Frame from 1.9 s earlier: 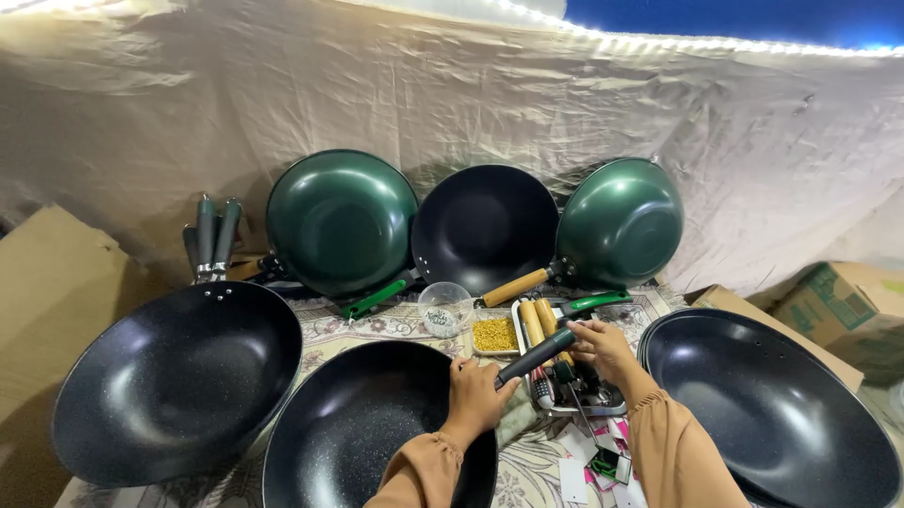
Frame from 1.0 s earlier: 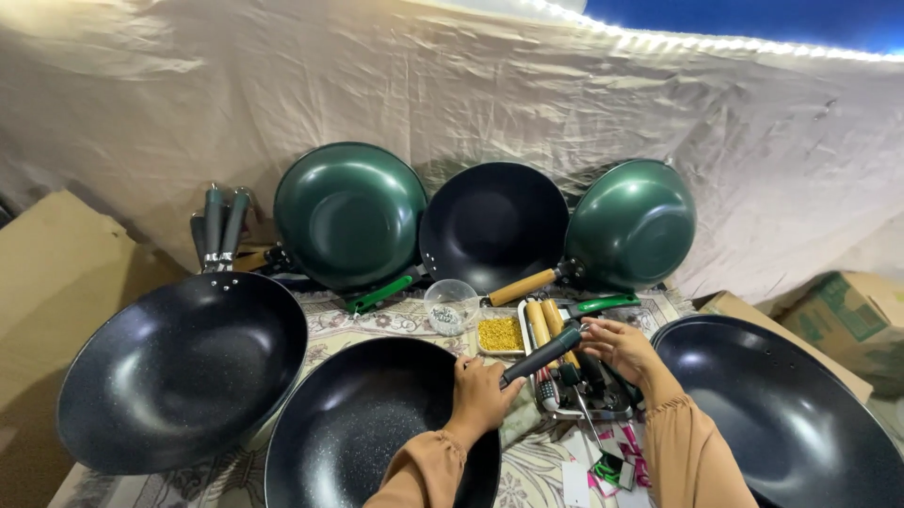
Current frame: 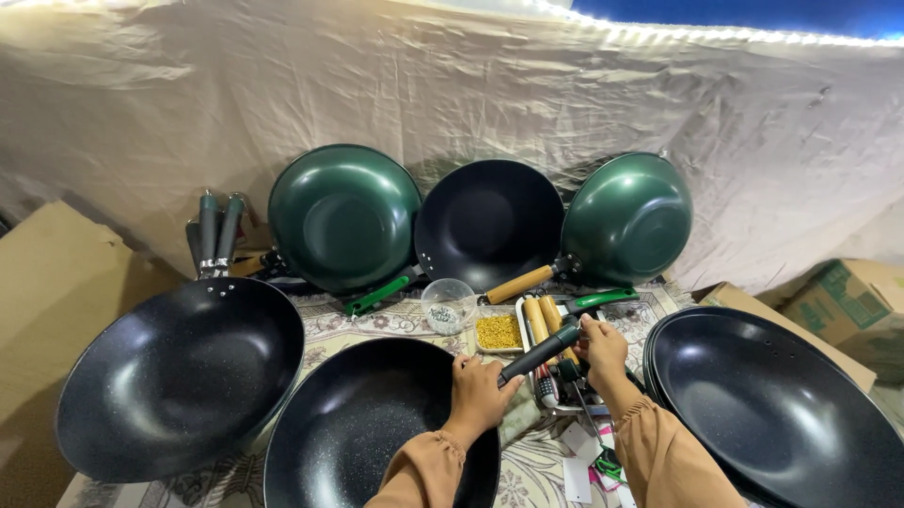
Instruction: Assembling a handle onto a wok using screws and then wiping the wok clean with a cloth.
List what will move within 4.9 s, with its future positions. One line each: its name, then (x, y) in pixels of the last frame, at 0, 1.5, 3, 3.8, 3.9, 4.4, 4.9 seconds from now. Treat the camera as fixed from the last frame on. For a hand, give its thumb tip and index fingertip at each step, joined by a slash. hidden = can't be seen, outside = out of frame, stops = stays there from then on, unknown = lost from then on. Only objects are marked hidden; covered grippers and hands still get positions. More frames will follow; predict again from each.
right hand: (584, 316)/(582, 327) (576, 317)/(573, 325) (581, 325)/(572, 309) (582, 320)/(574, 309) (587, 328)/(572, 310) (586, 329)/(577, 317) (575, 326)/(568, 322)

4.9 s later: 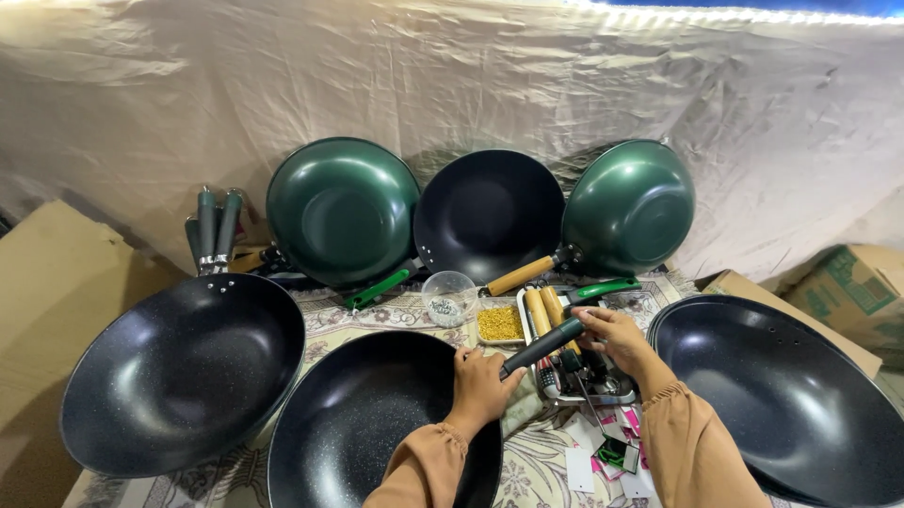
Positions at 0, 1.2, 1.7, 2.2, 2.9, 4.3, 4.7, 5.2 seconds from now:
right hand: (578, 316)/(571, 312) (585, 308)/(578, 305) (594, 321)/(578, 306) (590, 309)/(581, 308) (582, 310)/(581, 311) (588, 312)/(589, 315) (592, 303)/(592, 314) (577, 319)/(588, 311)

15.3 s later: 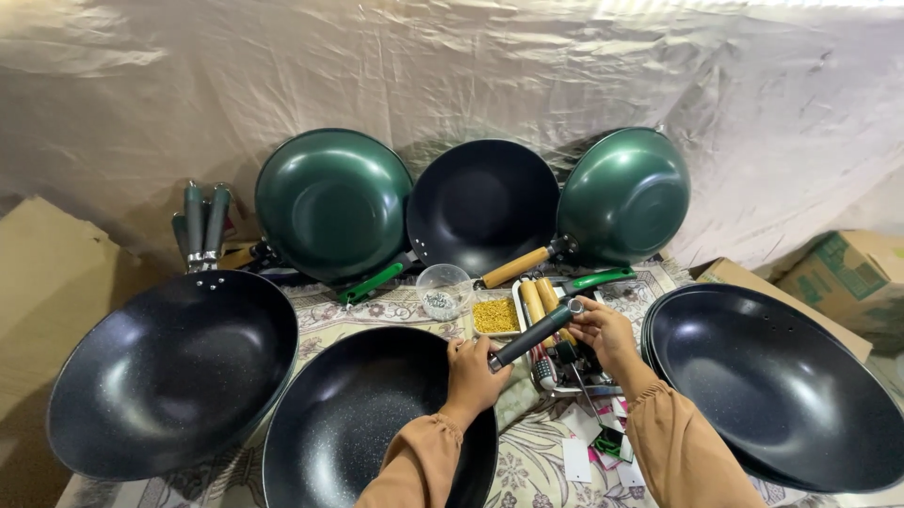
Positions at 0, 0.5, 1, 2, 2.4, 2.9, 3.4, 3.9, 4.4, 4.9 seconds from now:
right hand: (583, 313)/(578, 298) (577, 300)/(575, 297) (583, 302)/(579, 301) (567, 299)/(576, 311) (578, 298)/(580, 307) (578, 295)/(583, 309) (584, 296)/(576, 307) (579, 301)/(574, 305) stops

